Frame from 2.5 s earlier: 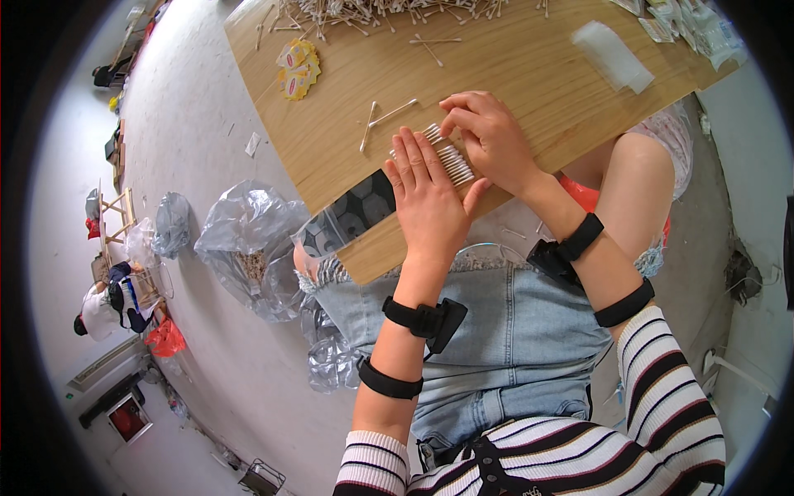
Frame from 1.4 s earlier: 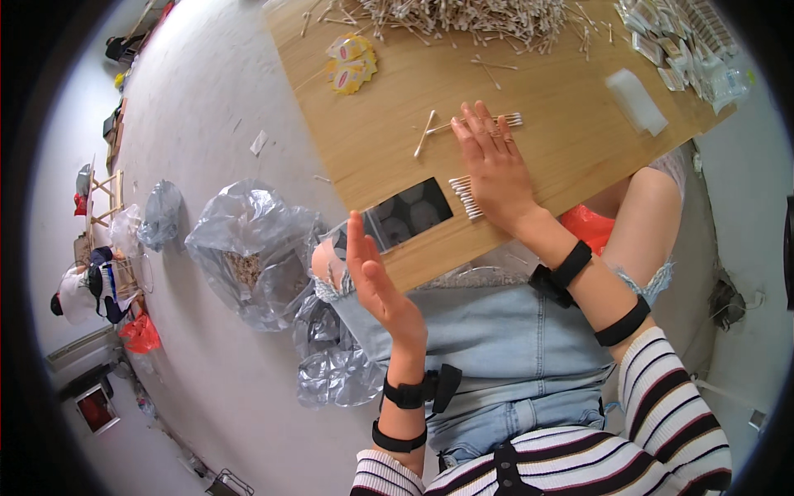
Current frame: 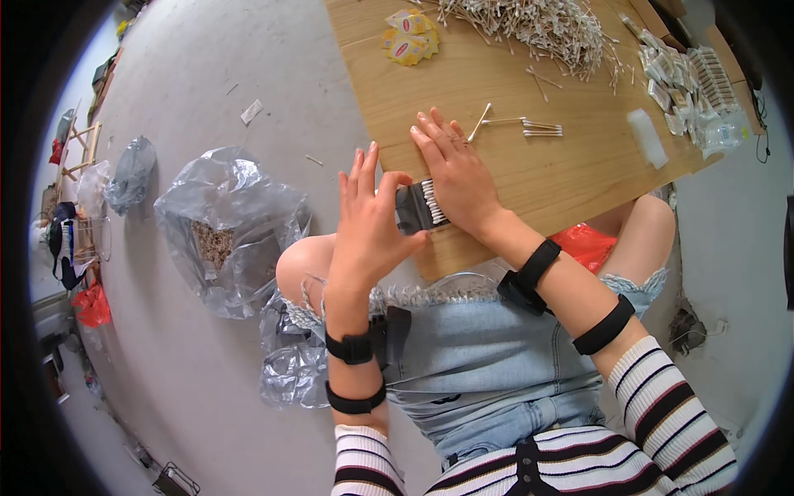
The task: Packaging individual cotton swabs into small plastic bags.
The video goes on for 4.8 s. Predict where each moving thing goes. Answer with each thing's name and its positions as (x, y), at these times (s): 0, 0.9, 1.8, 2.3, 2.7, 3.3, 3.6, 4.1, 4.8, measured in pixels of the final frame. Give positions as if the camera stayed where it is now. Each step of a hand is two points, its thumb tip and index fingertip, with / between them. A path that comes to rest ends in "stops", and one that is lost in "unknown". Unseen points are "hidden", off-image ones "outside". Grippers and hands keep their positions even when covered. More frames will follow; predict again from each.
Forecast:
row of cotton swabs: (439, 201) (435, 203) (414, 208) stops
small bunch of cotton swabs: (542, 129) (542, 129) (542, 129) (542, 129) (542, 129) (494, 149) (488, 147) (513, 150) (517, 166)
left hand: (415, 229)/(402, 180) (421, 228)/(410, 184) (386, 190)/(360, 173) (343, 193)/(317, 183) (400, 198)/(376, 170) (467, 166)/(455, 139) (472, 168)/(464, 142) (488, 180)/(490, 140) (524, 194)/(491, 148)
right hand: (431, 162)/(417, 130) (428, 165)/(416, 133) (465, 159)/(461, 131) (445, 166)/(437, 141) (451, 180)/(437, 149) (498, 148)/(499, 144) (490, 161)/(487, 153) (508, 117)/(501, 110) (542, 89)/(553, 73)

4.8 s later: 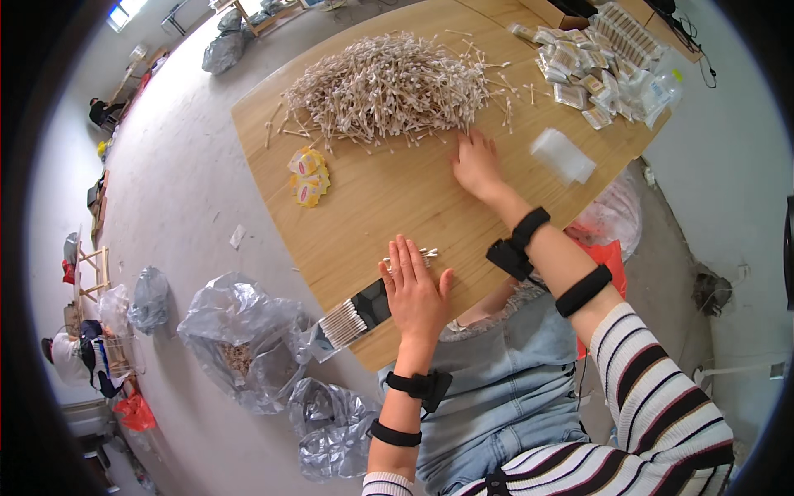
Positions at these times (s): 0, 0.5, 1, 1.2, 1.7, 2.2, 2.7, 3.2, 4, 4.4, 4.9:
row of cotton swabs: hidden (446, 201) (410, 260) (412, 258) (416, 261) (421, 256) (415, 252) (423, 273) (416, 262) (422, 270) (413, 253)
left hand: (449, 270)/(406, 242) (424, 279)/(414, 254) (425, 279)/(407, 260) (423, 275)/(384, 251) (420, 276)/(389, 250) (428, 276)/(399, 251) (450, 267)/(396, 238) (458, 289)/(401, 260) (458, 284)/(403, 251) (462, 293)/(409, 257) (433, 257)/(378, 238)
right hand: (448, 157)/(455, 135) (470, 218)/(468, 207) (421, 247)/(415, 243) (426, 241)/(407, 232) (435, 253)/(414, 243) (433, 257)/(418, 242) (463, 216)/(462, 214) (422, 243)/(417, 242) (469, 211)/(465, 210) (439, 231)/(428, 230) (467, 216)/(458, 207)

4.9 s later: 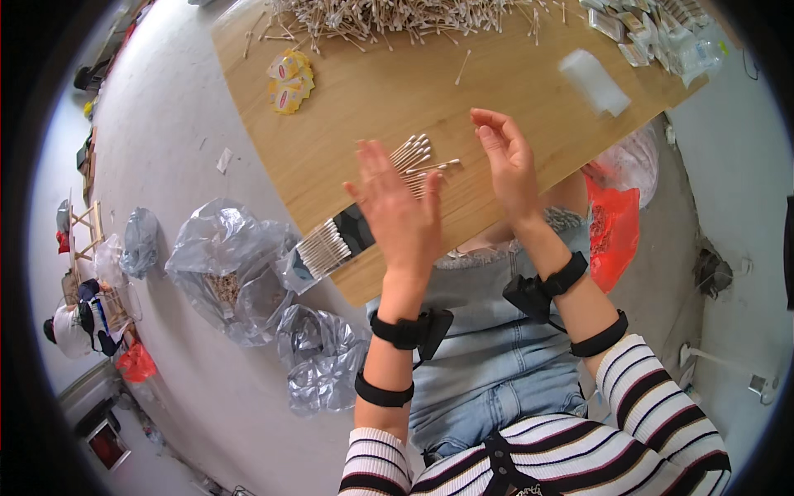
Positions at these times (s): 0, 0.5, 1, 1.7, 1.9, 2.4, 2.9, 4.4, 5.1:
row of cotton swabs: (413, 166) (402, 173) (402, 173) (410, 190) (411, 191) (413, 196) (412, 195) (411, 188) (408, 185)
left hand: (437, 173)/(372, 147) (338, 216)/(328, 183) (315, 186)/(310, 160) (343, 204)/(334, 168) (352, 201)/(343, 164) (331, 199)/(336, 159) (342, 196)/(345, 154) (347, 222)/(318, 194) (331, 189)/(327, 158)
right hand: (482, 129)/(472, 117) (462, 128)/(444, 111) (449, 102)/(426, 91) (456, 132)/(426, 121) (450, 138)/(419, 123) (444, 133)/(414, 127) (447, 141)/(416, 127) (417, 224)/(415, 152) (453, 125)/(426, 108)

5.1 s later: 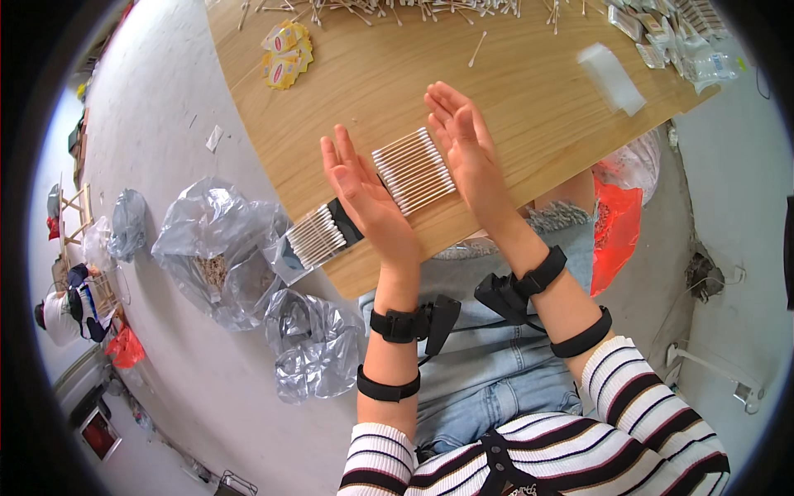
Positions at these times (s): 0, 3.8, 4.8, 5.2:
row of cotton swabs: (413, 170) (426, 166) (420, 193) (392, 194)
left hand: (330, 172)/(325, 137) (469, 185)/(401, 137) (425, 204)/(371, 159) (266, 244)/(252, 229)
right hand: (469, 109)/(437, 89) (456, 143)/(442, 141) (421, 115)/(421, 91) (392, 142)/(380, 107)

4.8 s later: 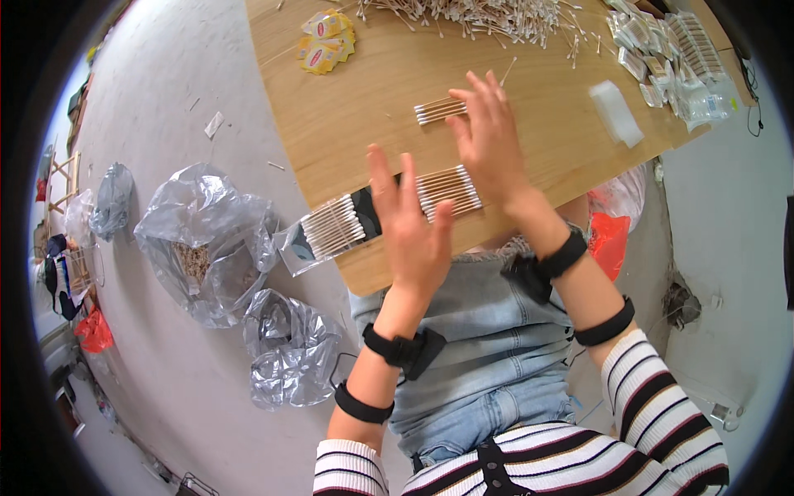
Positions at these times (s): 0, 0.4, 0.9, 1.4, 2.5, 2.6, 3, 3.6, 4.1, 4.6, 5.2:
row of cotton swabs: (445, 193) (416, 192) (374, 208) (354, 217) (338, 223) (338, 223) (338, 223) (338, 223) (338, 223) (338, 223) (352, 218)
yellow paper label: hidden hidden hidden hidden (328, 58) (328, 56) (306, 140) (317, 127) (365, 262) (358, 255) (365, 211)
yellow paper label: hidden hidden hidden hidden hidden hidden (325, 139) (339, 121) stops
small clear plastic bag: (310, 241) (310, 241) (329, 228) (330, 227) (312, 235) (311, 233) (303, 237) (303, 237) (303, 237) (303, 237) (329, 228)
left hand: (452, 203)/(398, 155) (277, 226)/(259, 210) (304, 194)/(325, 213) (305, 192)/(325, 206) (285, 216)/(290, 214) (285, 215)/(287, 211) (297, 165)/(280, 162) (305, 130)/(295, 123) (376, 264)/(352, 248) (365, 257)/(355, 244) (315, 196)/(325, 224)
right hand: (447, 123)/(451, 100) (415, 144)/(409, 109) (371, 159)/(357, 125) (347, 174)/(331, 142) (347, 89)/(343, 64) (340, 93)/(337, 66) (341, 177)/(325, 148) (362, 171)/(356, 142) (384, 256)/(383, 241) (374, 250)/(388, 249) (375, 202)/(383, 187)

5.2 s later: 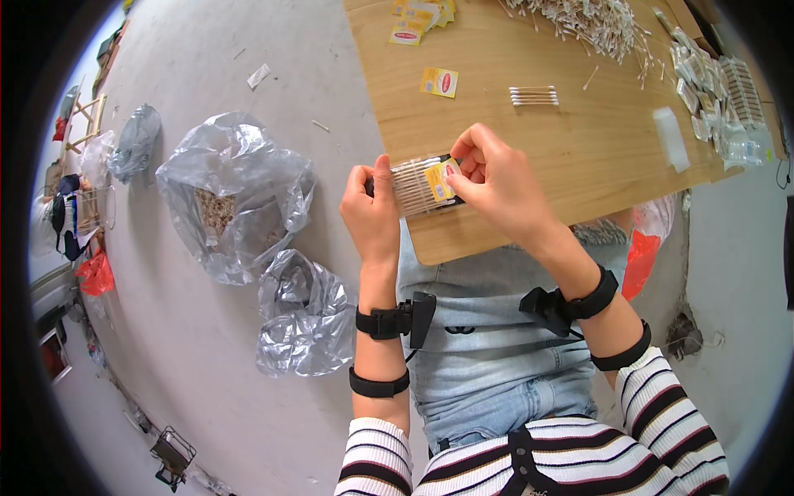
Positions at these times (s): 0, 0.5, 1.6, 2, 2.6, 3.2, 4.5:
yellow paper label: (443, 180) (439, 176) (423, 180) (425, 184) (416, 186) (411, 186) (392, 191)
left hand: (384, 156)/(386, 188) (385, 156)/(388, 186) (386, 154)/(384, 185) (386, 154)/(386, 185) (384, 154)/(383, 185) (380, 153)/(385, 184) (365, 159)/(351, 169)
right hand: (451, 173)/(461, 160) (446, 165)/(452, 153) (430, 180)/(438, 164) (436, 175)/(440, 167) (445, 183)/(441, 172) (451, 186)/(442, 170) (457, 150)/(450, 107)

